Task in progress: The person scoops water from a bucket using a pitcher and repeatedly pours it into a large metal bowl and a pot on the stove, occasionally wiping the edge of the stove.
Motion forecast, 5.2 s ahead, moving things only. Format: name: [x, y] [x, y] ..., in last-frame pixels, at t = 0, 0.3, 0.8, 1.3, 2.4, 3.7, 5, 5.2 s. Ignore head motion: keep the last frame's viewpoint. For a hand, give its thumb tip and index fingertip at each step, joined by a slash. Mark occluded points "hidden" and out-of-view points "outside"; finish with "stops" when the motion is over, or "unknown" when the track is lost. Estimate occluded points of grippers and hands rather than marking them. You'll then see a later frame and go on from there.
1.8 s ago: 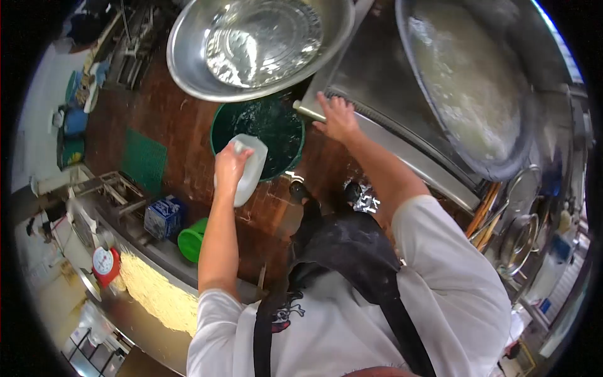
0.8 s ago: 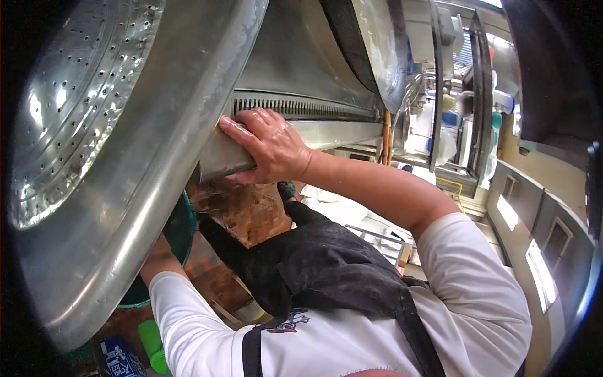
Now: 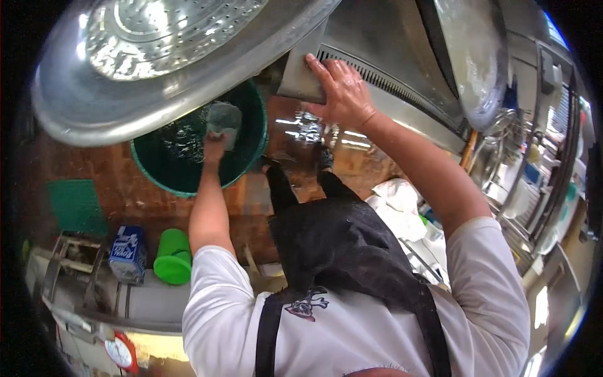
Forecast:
white plastic pitcher: [223, 124] [222, 154] [364, 189] [422, 155] [471, 151] [578, 111] hidden hidden
left hand: [225, 134]/[216, 131] [225, 169]/[216, 161] [380, 179]/[352, 153] [449, 132]/[442, 102] [492, 127]/[491, 106] unknown
right hand: [307, 105]/[311, 56] [313, 105]/[317, 59] [336, 81]/[338, 53] [379, 87]/[376, 75] [432, 121]/[430, 116] [427, 119]/[425, 115] [298, 103]/[309, 47] [298, 105]/[308, 50]

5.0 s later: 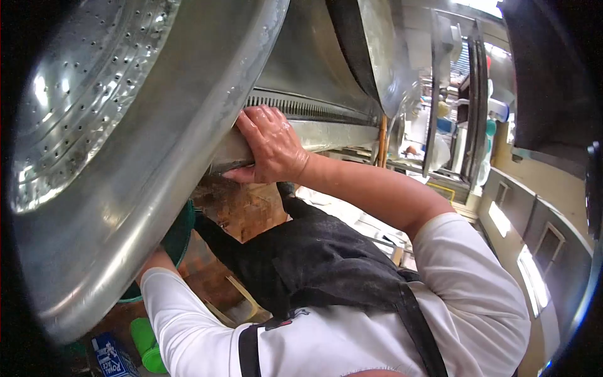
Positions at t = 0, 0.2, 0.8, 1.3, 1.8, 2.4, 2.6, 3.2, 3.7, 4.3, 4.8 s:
white plastic pitcher: hidden hidden [125, 186] [131, 237] [215, 105] outside outside outside [185, 259] [123, 262] [123, 262]
left hand: [126, 166]/[117, 169] [129, 164]/[121, 167] [133, 195]/[126, 199] [196, 286]/[179, 278] [491, 179]/[500, 174] [479, 96]/[481, 82] [491, 92]/[487, 82] [492, 97]/[498, 88] [373, 302]/[351, 317] [258, 321]/[235, 323] [235, 351]/[231, 349]
right hand: [232, 174]/[233, 103] [233, 175]/[231, 105] [227, 174]/[231, 105] [254, 184]/[260, 112] [391, 136]/[390, 111] [392, 155]/[392, 145] [391, 157]/[393, 149] [380, 158]/[382, 149] [364, 174]/[362, 164] [336, 212]/[330, 203] [284, 224]/[276, 216]

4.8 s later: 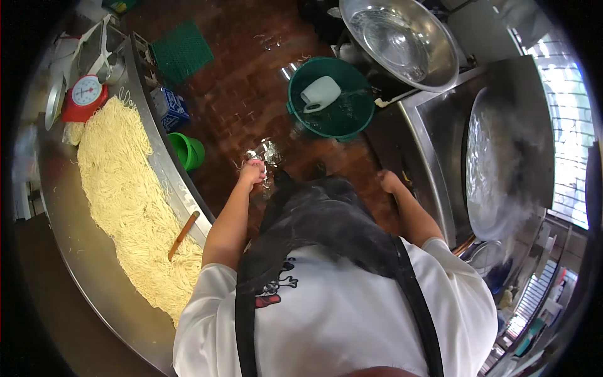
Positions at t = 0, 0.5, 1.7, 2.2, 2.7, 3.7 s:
left hand: [262, 165]/[262, 163] [250, 170]/[249, 169] [267, 141]/[263, 141] [273, 137]/[269, 135] [294, 115]/[289, 110] [293, 113]/[278, 94]
right hand: [376, 183]/[377, 179] [365, 101]/[369, 96] [375, 92]/[377, 91] [377, 95]/[380, 91] [374, 92]/[381, 90] [369, 99]/[371, 99]

